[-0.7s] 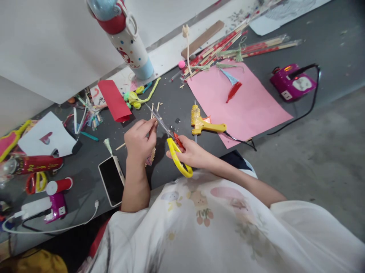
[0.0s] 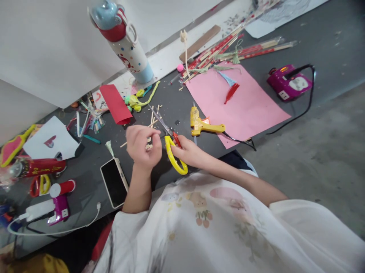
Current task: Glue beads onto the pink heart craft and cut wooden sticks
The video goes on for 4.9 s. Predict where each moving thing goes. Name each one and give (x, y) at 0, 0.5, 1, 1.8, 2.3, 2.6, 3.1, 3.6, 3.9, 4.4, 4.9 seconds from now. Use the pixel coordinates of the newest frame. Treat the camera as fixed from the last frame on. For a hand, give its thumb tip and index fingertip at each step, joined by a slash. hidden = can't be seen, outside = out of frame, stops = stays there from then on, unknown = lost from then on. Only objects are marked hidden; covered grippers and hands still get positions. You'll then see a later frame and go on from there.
short wooden stick: hidden hidden hidden hidden hidden (159, 126) (157, 129) (157, 132) (157, 134) (157, 133) hidden
left hand: (157, 136)/(160, 133) (181, 152)/(183, 157) (155, 143)/(162, 137) (150, 133)/(155, 129) (154, 132)/(158, 134) (158, 130)/(160, 129) (157, 132)/(160, 130) (156, 133)/(161, 134) (156, 134)/(160, 136) (154, 136)/(159, 138) (158, 146)/(165, 137)
right hand: (167, 148)/(175, 146) (171, 153)/(175, 147) (168, 149)/(175, 146) (175, 151)/(177, 145) (180, 147)/(178, 146) (174, 149)/(179, 149) (175, 155)/(176, 149) (174, 156)/(178, 148) (172, 157)/(177, 146) (172, 155)/(179, 148) (169, 145)/(175, 147)

